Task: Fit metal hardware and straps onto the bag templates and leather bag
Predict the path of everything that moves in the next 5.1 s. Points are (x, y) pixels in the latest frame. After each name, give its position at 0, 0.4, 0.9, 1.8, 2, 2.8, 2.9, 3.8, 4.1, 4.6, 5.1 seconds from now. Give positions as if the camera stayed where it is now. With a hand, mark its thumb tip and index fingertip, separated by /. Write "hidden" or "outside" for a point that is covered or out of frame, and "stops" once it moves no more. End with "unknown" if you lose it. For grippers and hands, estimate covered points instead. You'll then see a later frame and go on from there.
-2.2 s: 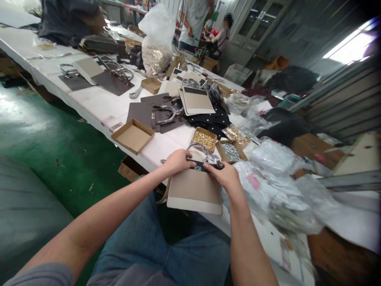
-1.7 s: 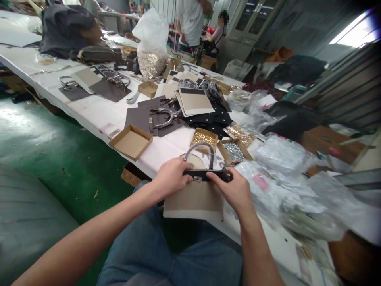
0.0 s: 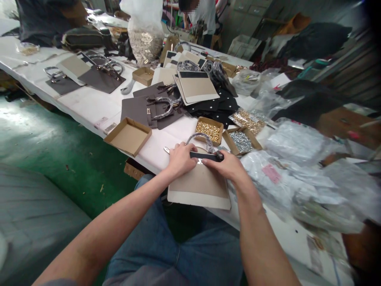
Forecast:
brown leather bag panel with beige backing and wrapped handle: (199, 180) (199, 180) (198, 180) (188, 180) stops
long dark metal hand tool: (218, 156) (217, 156) (212, 155) (201, 153) (202, 152) (205, 142) (203, 143) (201, 143) (198, 144) (206, 154) (204, 155)

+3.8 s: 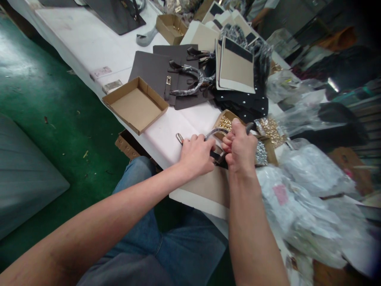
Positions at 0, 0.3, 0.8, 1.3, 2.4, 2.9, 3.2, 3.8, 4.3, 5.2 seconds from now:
long dark metal hand tool: (236, 143) (240, 146) (255, 165) (251, 164) (255, 176) (243, 164) (234, 149) (224, 148) (243, 169) (257, 159)
right hand: (235, 115)/(237, 133) (244, 120)/(240, 139) (273, 144)/(257, 167) (259, 142)/(249, 165) (264, 163)/(256, 182) (245, 143)/(241, 167) (230, 126)/(234, 147) (219, 121)/(233, 136) (250, 151)/(242, 172) (263, 134)/(253, 157)

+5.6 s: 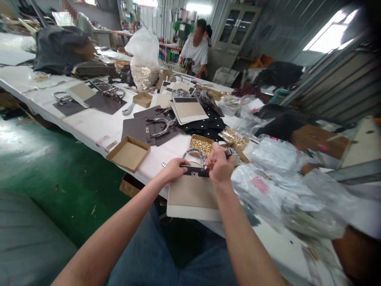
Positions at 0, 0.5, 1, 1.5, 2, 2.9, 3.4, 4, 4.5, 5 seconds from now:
brown leather bag panel with beige backing and wrapped handle: (194, 192) (190, 192) (201, 196) (208, 205) (216, 233) (215, 238) (198, 247) (203, 278) (212, 230) (202, 195)
long dark metal hand tool: (218, 160) (209, 165) (227, 169) (244, 193) (269, 251) (270, 272) (244, 244) (221, 215) (249, 207) (223, 174)
left hand: (185, 170)/(190, 167) (185, 170)/(188, 165) (190, 170)/(193, 156) (203, 193)/(205, 173) (198, 251)/(213, 247) (198, 258)/(218, 246) unknown
right hand: (217, 144)/(217, 161) (203, 152)/(205, 167) (215, 165)/(222, 172) (221, 194)/(226, 185) (239, 234)/(245, 226) (238, 258)/(237, 251) (216, 232)/(216, 223) (199, 214)/(203, 193) (221, 191)/(230, 178) (206, 172)/(222, 173)

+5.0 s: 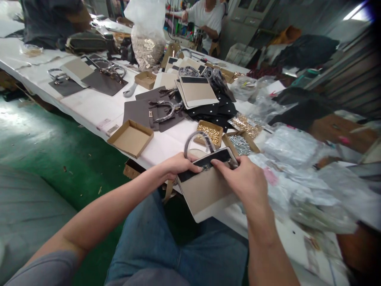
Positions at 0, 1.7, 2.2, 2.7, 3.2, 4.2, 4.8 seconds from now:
brown leather bag panel with beige backing and wrapped handle: (208, 184) (212, 178) (208, 175) (206, 175) (215, 174) (206, 173) (204, 172)
long dark metal hand tool: (233, 164) (233, 162) (225, 155) (220, 151) (241, 156) (224, 152) (219, 152)
right hand: (215, 161)/(232, 163) (246, 142)/(236, 164) (226, 136)/(227, 155) (215, 136)/(221, 153) (250, 137)/(249, 156) (225, 136)/(230, 152) (217, 138)/(222, 154)

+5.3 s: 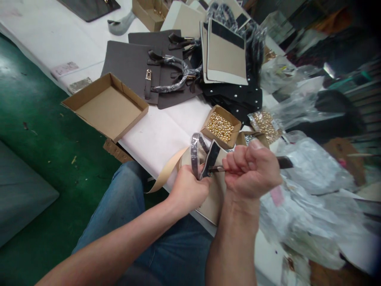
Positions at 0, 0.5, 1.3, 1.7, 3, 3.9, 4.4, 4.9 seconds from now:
brown leather bag panel with beige backing and wrapped handle: (213, 188) (230, 202) hidden hidden hidden outside outside outside
long dark metal hand tool: (251, 166) (294, 183) hidden hidden hidden hidden outside outside
left hand: (214, 182)/(212, 184) (225, 192)/(219, 193) unknown
right hand: (254, 140)/(255, 169) (356, 148)/(302, 183) unknown

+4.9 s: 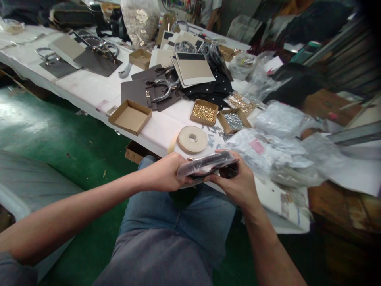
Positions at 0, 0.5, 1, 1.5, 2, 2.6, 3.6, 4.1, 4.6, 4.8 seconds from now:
brown leather bag panel with beige backing and wrapped handle: (202, 169) (182, 176) (194, 180) (197, 173) (201, 176) (194, 177) (208, 188) (209, 189) (202, 196) (204, 188)
long dark metal hand tool: (229, 169) (269, 175) (315, 205) (315, 205) (315, 205) (315, 205) (315, 205) (315, 205) (315, 205) hidden
left hand: (198, 182)/(206, 177) (176, 172)/(178, 165) (190, 182)/(193, 172) (187, 195)/(206, 185) (186, 196)/(203, 187) (166, 198)/(178, 192) (158, 188)/(161, 182) (150, 185)/(152, 178) (149, 182)/(148, 177) (152, 157)/(149, 154)
right hand: (203, 172)/(216, 153) (258, 172)/(259, 166) (233, 175)/(251, 147) (225, 191)/(209, 191) (227, 182)/(220, 181) (228, 187)/(219, 187) (245, 234)/(222, 217) (178, 248)/(174, 235) (213, 237)/(195, 234) (230, 168)/(228, 154)

